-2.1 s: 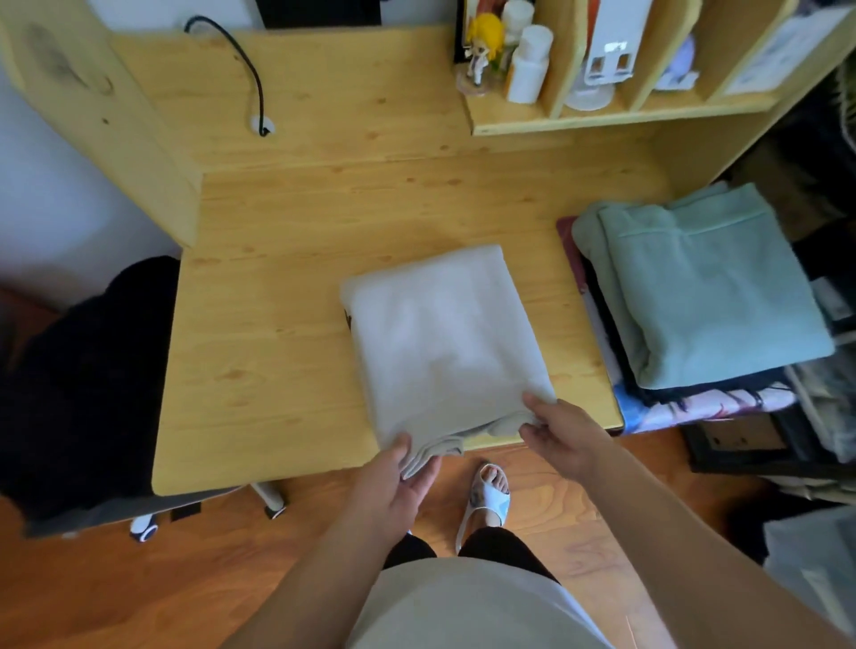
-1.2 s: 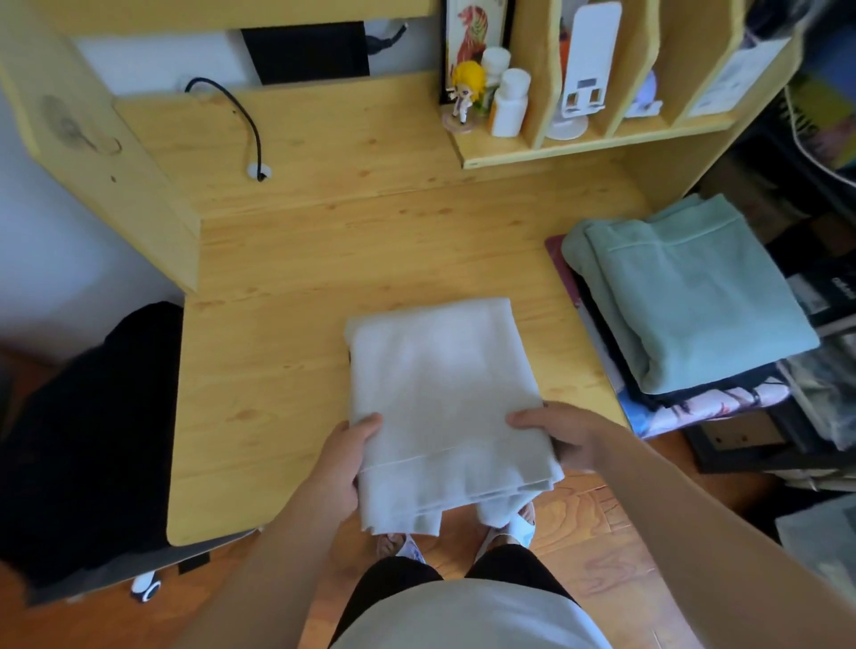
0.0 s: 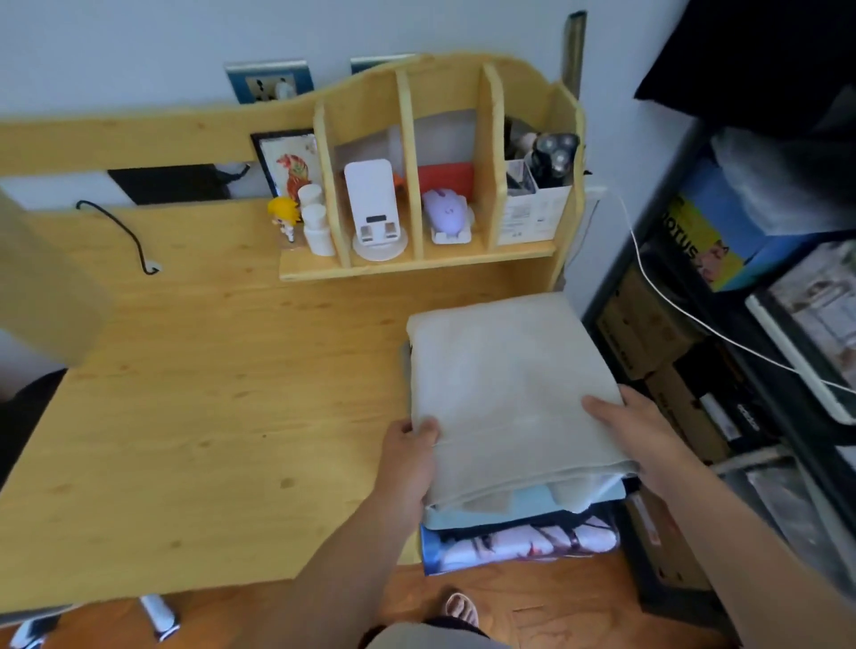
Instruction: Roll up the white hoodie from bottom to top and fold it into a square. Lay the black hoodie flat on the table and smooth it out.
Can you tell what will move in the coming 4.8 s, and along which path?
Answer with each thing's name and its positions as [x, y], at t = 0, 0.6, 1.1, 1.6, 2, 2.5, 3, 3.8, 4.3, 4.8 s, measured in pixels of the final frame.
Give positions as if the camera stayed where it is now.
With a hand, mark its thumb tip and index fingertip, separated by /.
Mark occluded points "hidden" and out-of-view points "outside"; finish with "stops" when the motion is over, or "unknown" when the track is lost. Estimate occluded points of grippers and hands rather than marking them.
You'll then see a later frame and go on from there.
folded white hoodie: [515, 399] [495, 404] stops
black hoodie: [21, 422] [21, 422] [21, 422] [21, 422] [21, 422] [21, 422] [21, 422] outside outside outside
left hand: [433, 418]/[429, 422] [481, 398]/[469, 360] [486, 452]/[474, 410] [287, 535]/[294, 486] outside outside outside outside outside outside
right hand: [580, 401]/[585, 397] [515, 379]/[527, 341] [540, 421]/[552, 388] [379, 465]/[380, 424] outside outside outside outside outside outside

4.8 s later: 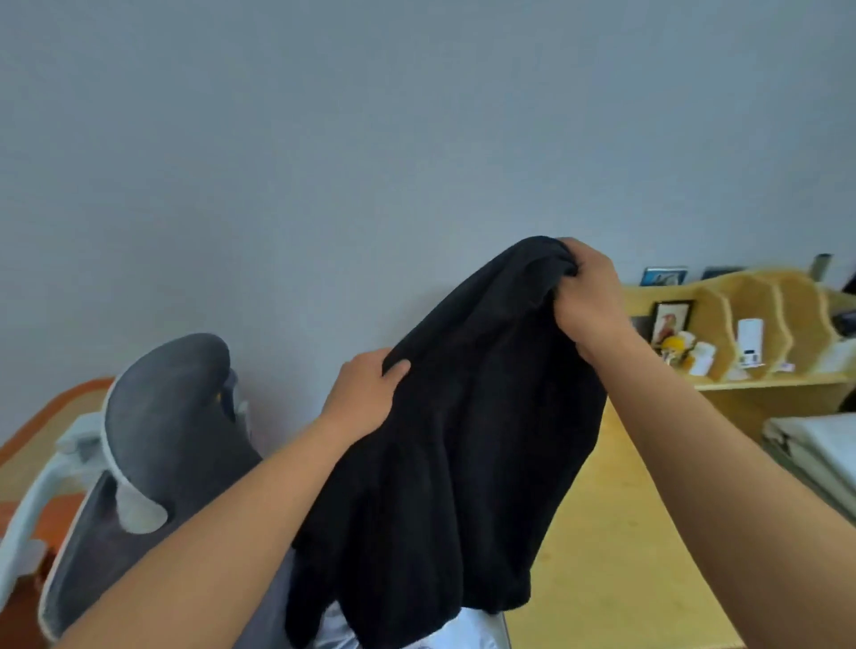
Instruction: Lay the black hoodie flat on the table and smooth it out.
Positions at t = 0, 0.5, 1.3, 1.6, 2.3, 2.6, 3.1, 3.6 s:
black hoodie: [461, 455] [663, 353] [659, 512] [659, 512] [686, 456] [772, 441] [802, 407] [788, 408]
left hand: [407, 358]/[413, 376] [697, 171]/[688, 202] [685, 559]/[656, 510] [681, 626]/[653, 547] [611, 481]/[614, 474] [713, 400]/[718, 414] [718, 394]/[719, 394] [639, 349]/[644, 344]
right hand: [563, 279]/[531, 257] outside [807, 570]/[787, 516] [802, 612]/[778, 547] [803, 497]/[792, 473] [743, 457]/[718, 407] [816, 288]/[800, 313] [836, 303]/[826, 314]

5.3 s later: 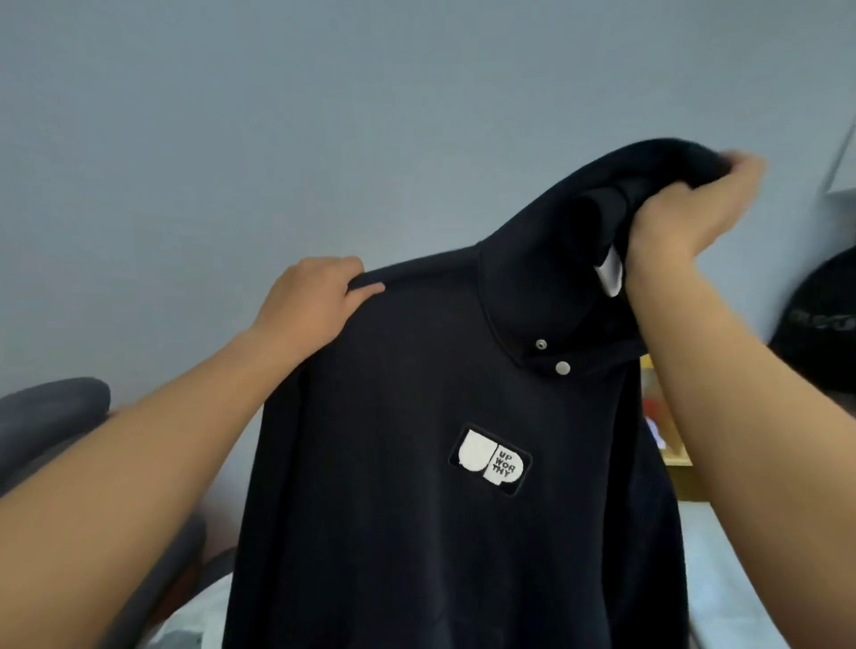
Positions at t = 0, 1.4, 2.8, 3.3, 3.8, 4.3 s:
black hoodie: [468, 448] [470, 577] [455, 618] [443, 572] [451, 567] [461, 574]
left hand: [382, 282]/[346, 298] [225, 530]/[226, 527] outside/[391, 645] outside/[394, 639] [486, 588]/[491, 566] [477, 577]/[478, 545]
right hand: [682, 204]/[702, 165] [432, 612]/[435, 576] outside [643, 500]/[640, 500] [776, 457]/[782, 445] [698, 532]/[714, 519]

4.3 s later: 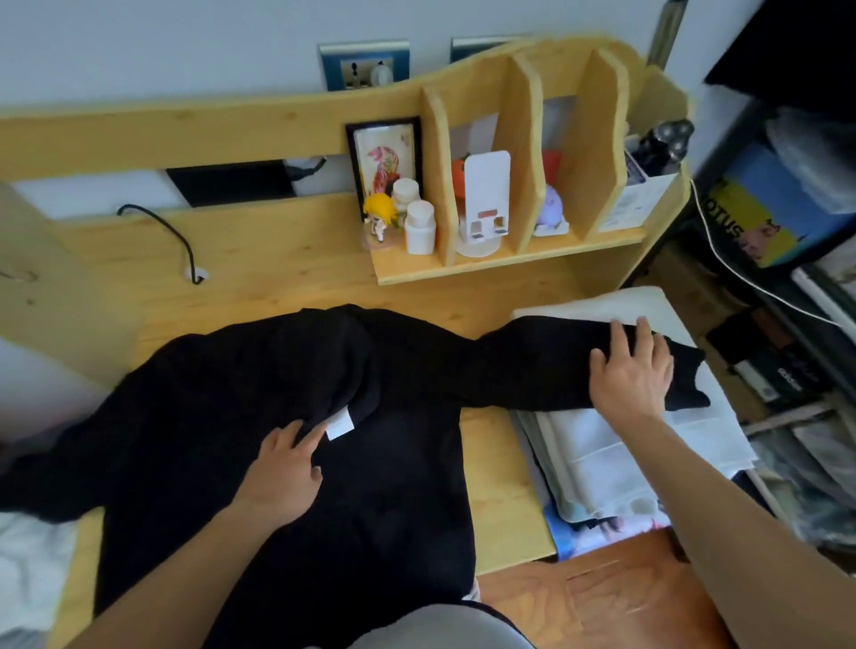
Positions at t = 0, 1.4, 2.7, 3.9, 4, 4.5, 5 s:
black hoodie: [294, 468] [249, 469] [269, 458] [259, 475] [258, 473] [241, 486] [222, 463]
left hand: [318, 462]/[318, 415] [162, 298]/[170, 302] [240, 408]/[225, 418] [201, 485]/[204, 483] [202, 484]/[205, 480] [174, 429]/[181, 453] [171, 338]/[174, 325]
right hand: [595, 352]/[614, 328] [329, 373]/[339, 386] [271, 397]/[271, 406] [297, 441]/[273, 399] [285, 451]/[243, 404] [293, 412]/[273, 398] [248, 261]/[226, 266]

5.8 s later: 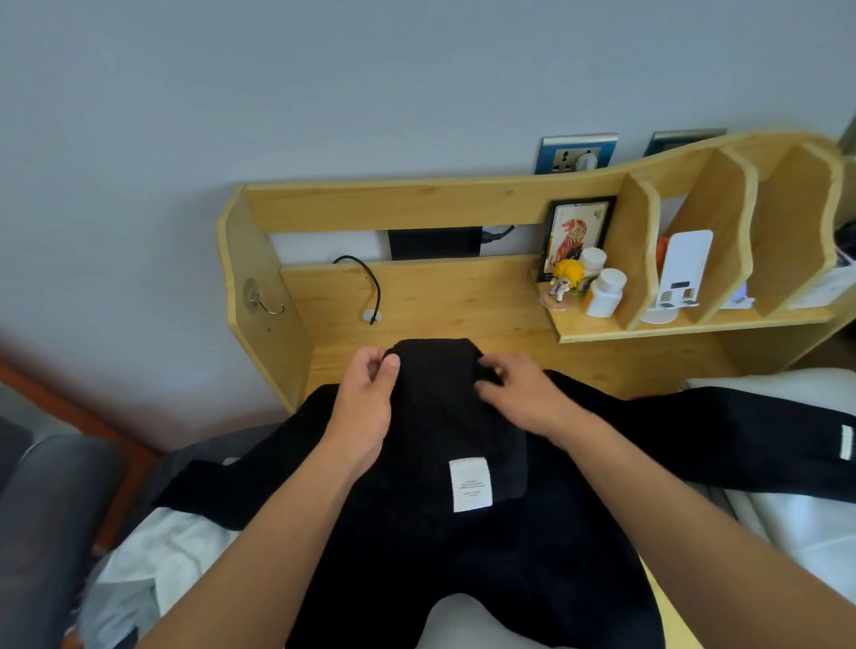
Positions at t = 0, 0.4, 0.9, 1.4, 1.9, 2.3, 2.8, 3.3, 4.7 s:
black hoodie: [468, 495] [463, 499] [465, 496] [459, 488] [462, 501] [464, 511] [462, 511] [453, 528] [454, 507]
left hand: [394, 357]/[402, 362] [384, 351]/[387, 362] [408, 393]/[419, 326] [374, 363]/[379, 355] [377, 536]/[382, 539] [402, 457]/[399, 469] [383, 439]/[378, 434] [396, 486]/[372, 494] [382, 400]/[381, 393]
right hand: [475, 383]/[474, 366] [507, 373]/[538, 383] [491, 347]/[490, 341] [496, 353]/[496, 348] [563, 521]/[543, 495] [507, 439]/[504, 450] [510, 453]/[524, 451] [492, 488]/[503, 497] [506, 390]/[508, 379]

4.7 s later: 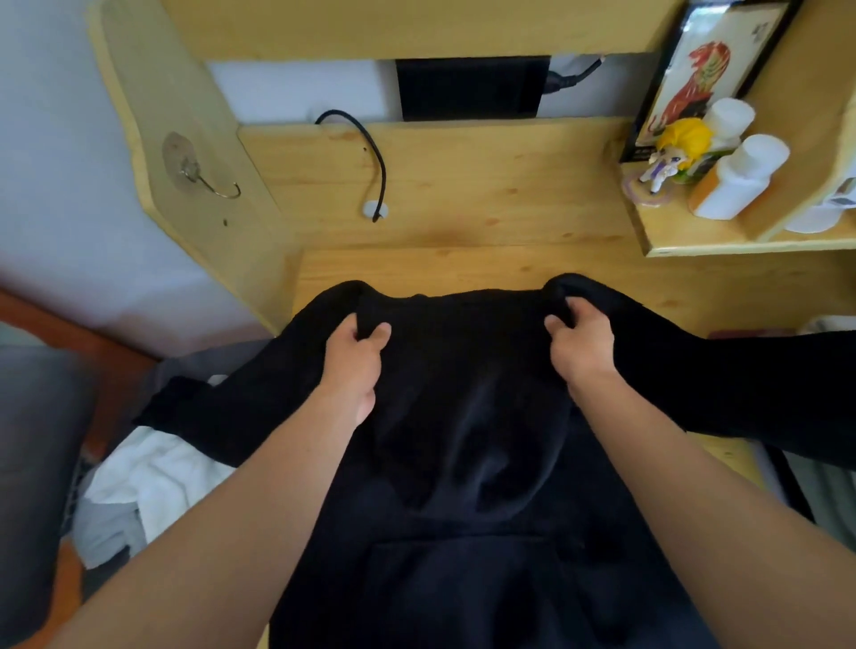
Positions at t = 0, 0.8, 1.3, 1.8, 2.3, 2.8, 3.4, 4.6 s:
left hand: [386, 326]/[386, 315] [358, 413]/[371, 412] [364, 405]/[377, 396] [404, 412]/[413, 389] [348, 424]/[347, 422] [385, 392]/[380, 385] [383, 407]/[378, 391] [347, 391]/[330, 397]
right hand: [552, 318]/[555, 303] [550, 412]/[545, 431] [565, 395]/[548, 400] [576, 393]/[547, 385] [602, 394]/[595, 382] [569, 385]/[598, 380] [563, 411]/[587, 381] [576, 412]/[599, 412]

